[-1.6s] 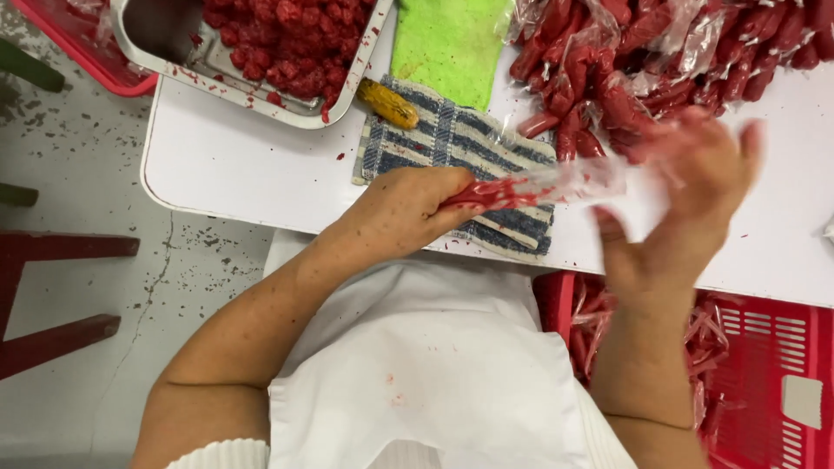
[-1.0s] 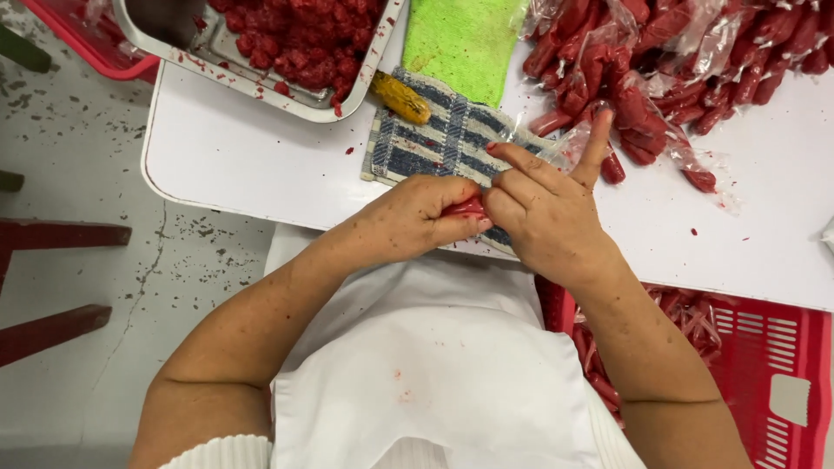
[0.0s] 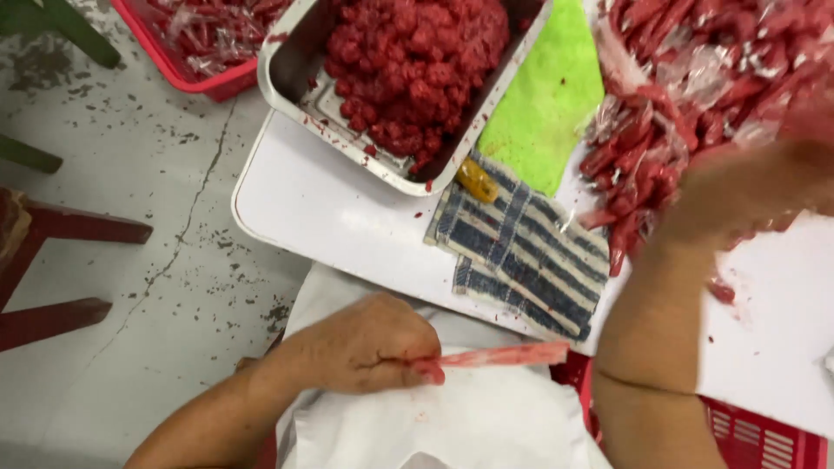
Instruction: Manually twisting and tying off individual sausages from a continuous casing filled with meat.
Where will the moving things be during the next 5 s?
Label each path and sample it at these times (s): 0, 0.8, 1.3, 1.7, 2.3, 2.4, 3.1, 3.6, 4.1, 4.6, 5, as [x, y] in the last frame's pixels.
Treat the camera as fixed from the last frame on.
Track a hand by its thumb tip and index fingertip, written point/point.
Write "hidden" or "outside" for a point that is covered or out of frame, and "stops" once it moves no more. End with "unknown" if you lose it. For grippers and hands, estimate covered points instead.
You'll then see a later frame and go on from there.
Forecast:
red sausage in clear casing: [424, 367] [578, 289] [552, 304] [551, 272] [592, 234] [579, 256] [569, 276] [567, 290] hidden hidden hidden
red sausage in clear casing: [685, 230] [685, 230] [685, 230] [685, 230] [685, 230] [685, 230] [685, 230] [685, 230] [688, 228] [720, 254] [632, 263]
left hand: [439, 370]/[421, 366] [636, 264]/[617, 278] [516, 250]/[510, 220] [502, 324]/[503, 332] [586, 272]/[585, 283] [581, 280]/[575, 296] [573, 305]/[561, 276] [587, 296]/[592, 303] [649, 225]/[674, 221] [754, 265]/[756, 257] [652, 265]/[646, 233]

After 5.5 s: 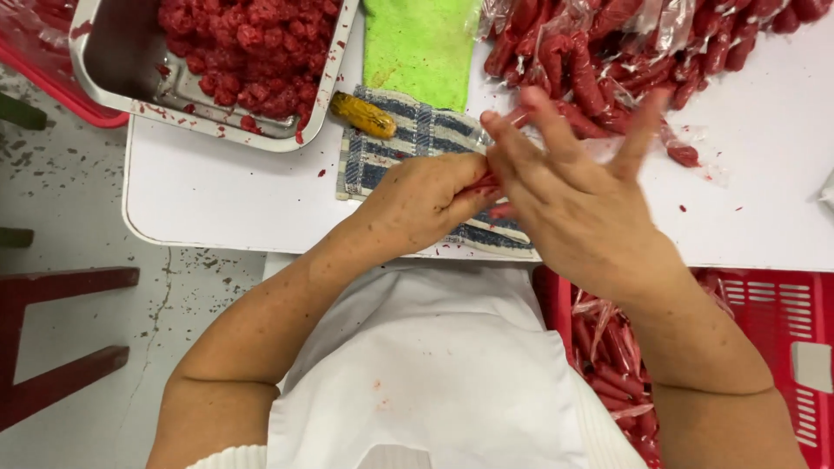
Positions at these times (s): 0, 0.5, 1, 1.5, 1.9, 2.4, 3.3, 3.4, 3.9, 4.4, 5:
red sausage in clear casing: [485, 186] [443, 194] [393, 207] [251, 268] [409, 174] [475, 220] [482, 194] [495, 178] [496, 182] [456, 189] [455, 207]
left hand: [490, 192]/[475, 198] [462, 202]/[429, 209] [405, 227]/[386, 217] [258, 269]/[279, 278] [400, 196]/[382, 116] [510, 111]/[510, 133] [490, 189]/[506, 164] [504, 168]/[516, 143] [527, 135]/[532, 149] [436, 239]/[445, 260] [478, 208]/[483, 218]
right hand: [504, 177]/[483, 140] [471, 166]/[477, 189] [391, 191]/[402, 183] outside [436, 139]/[429, 171] [492, 185]/[480, 194] [491, 196]/[477, 204] [496, 192]/[479, 190] [504, 176]/[493, 199] [428, 238]/[425, 235] [496, 187]/[496, 182]

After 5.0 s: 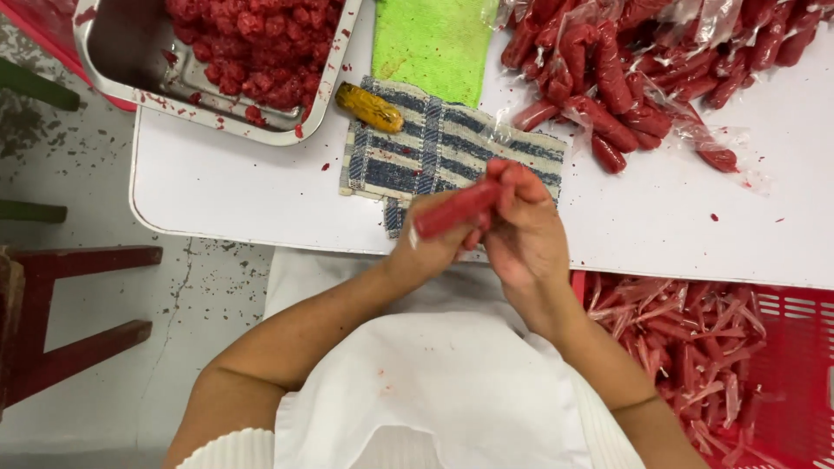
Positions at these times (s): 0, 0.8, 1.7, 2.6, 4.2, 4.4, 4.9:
red sausage in clear casing: [457, 210] [479, 214] [514, 265] hidden hidden hidden hidden
red sausage in clear casing: [602, 121] [602, 121] [602, 121] [499, 216] [286, 303] [327, 245] [474, 169]
left hand: [481, 211]/[487, 222] [493, 248]/[472, 200] [531, 253]/[537, 253] [553, 172]/[557, 112] [255, 304]/[252, 307] [314, 213]/[311, 245] [468, 137]/[491, 139]
right hand: [502, 190]/[502, 184] [489, 216]/[471, 212] [515, 279]/[491, 272] [627, 128]/[599, 145] outside [312, 116]/[269, 62] [486, 150]/[478, 142]

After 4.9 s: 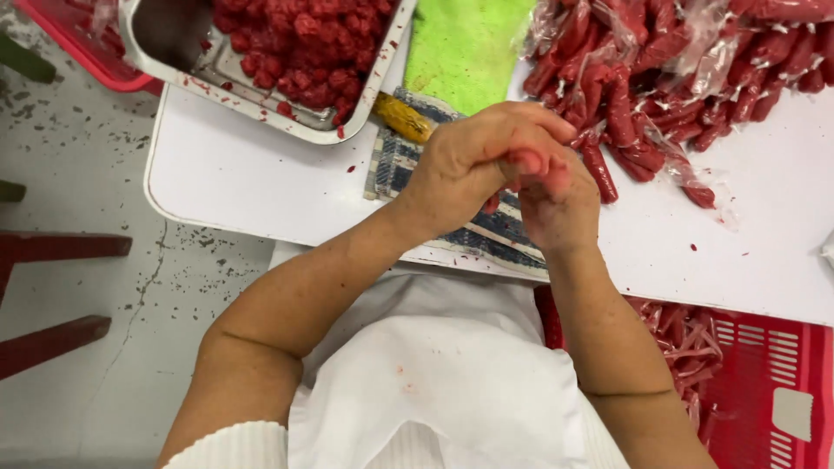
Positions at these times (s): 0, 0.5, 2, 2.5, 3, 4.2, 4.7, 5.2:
red sausage in clear casing: [502, 186] [568, 191] [485, 202] [494, 254] [508, 152] [501, 190] [493, 227] hidden
left hand: [543, 159]/[556, 162] [596, 196]/[619, 175] [455, 265]/[459, 274] [496, 241]/[512, 237] [509, 189]/[509, 193] [506, 206]/[496, 165] [522, 223]/[525, 227] [594, 158]/[620, 157]
right hand: [522, 170]/[510, 162] [549, 178]/[551, 159] [478, 257]/[473, 250] [539, 239]/[540, 227] [522, 176]/[520, 177] [507, 192]/[542, 167] [488, 226]/[477, 196] [640, 376]/[648, 361]

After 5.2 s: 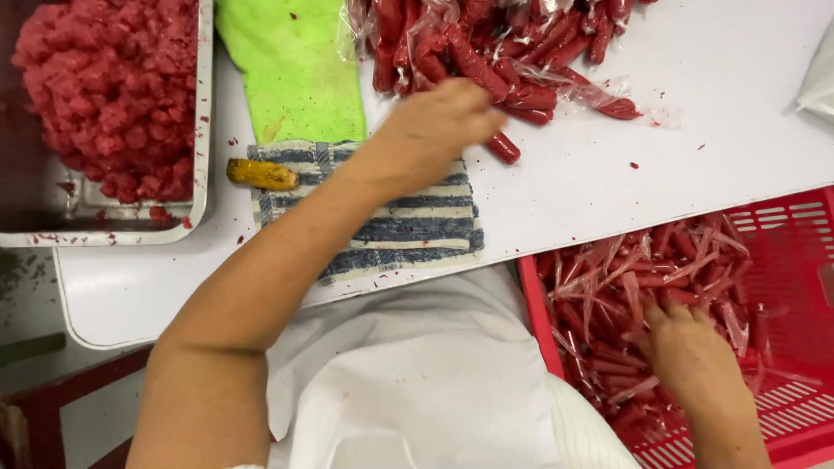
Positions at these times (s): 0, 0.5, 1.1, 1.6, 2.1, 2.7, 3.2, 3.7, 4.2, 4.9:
red sausage in clear casing: [495, 141] [430, 251] [350, 232] [328, 251] [290, 278] [235, 331] [323, 211] [385, 217] [378, 228] [350, 182]
left hand: [453, 137]/[481, 124] [444, 272]/[436, 241] [330, 256]/[332, 253] [332, 282]/[316, 226] [240, 328]/[251, 272] [188, 300]/[201, 318] [289, 230]/[258, 169] [338, 236]/[330, 239] [355, 296]/[363, 312] [362, 214]/[373, 236]
right hand: [611, 328]/[621, 306] [489, 166]/[449, 145] [359, 241]/[342, 171] [306, 236]/[329, 243] [292, 269]/[275, 230] [158, 185]/[24, 165] [298, 195]/[300, 210] [373, 212]/[366, 219] [350, 292]/[347, 286] [356, 206]/[353, 212]

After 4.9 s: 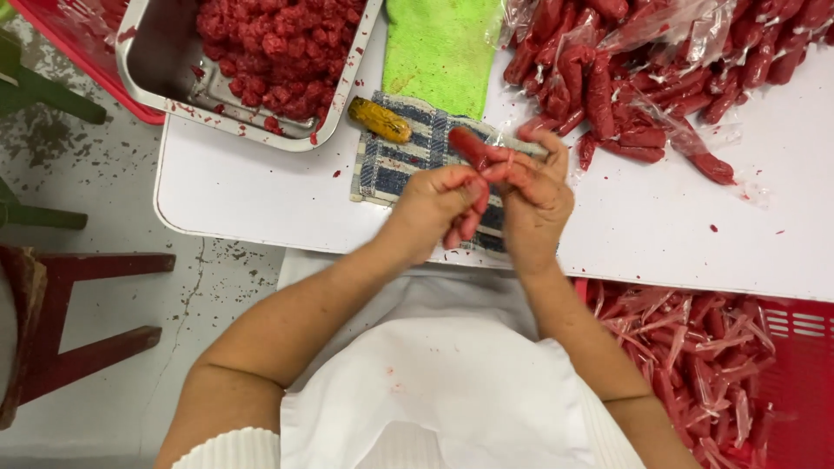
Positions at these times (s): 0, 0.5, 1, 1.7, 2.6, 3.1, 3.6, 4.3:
red sausage in clear casing: [473, 149] [483, 201] [451, 192] [620, 360] hidden hidden hidden hidden
red sausage in clear casing: [538, 126] [538, 126] [538, 126] [538, 126] [487, 196] [486, 181] [435, 199] [341, 218]
left hand: [484, 180]/[485, 204] [491, 241]/[482, 193] [454, 204]/[435, 168] [528, 151]/[518, 156] [493, 160]/[504, 153] [482, 191]/[479, 193] [452, 206]/[432, 209] [339, 239]/[303, 244]
right hand: [491, 169]/[486, 174] [485, 208]/[479, 212] [449, 190]/[477, 156] [606, 348]/[594, 336] [631, 124]/[581, 139] [632, 178]/[690, 133] [469, 183]/[469, 199] [377, 109]/[395, 126]

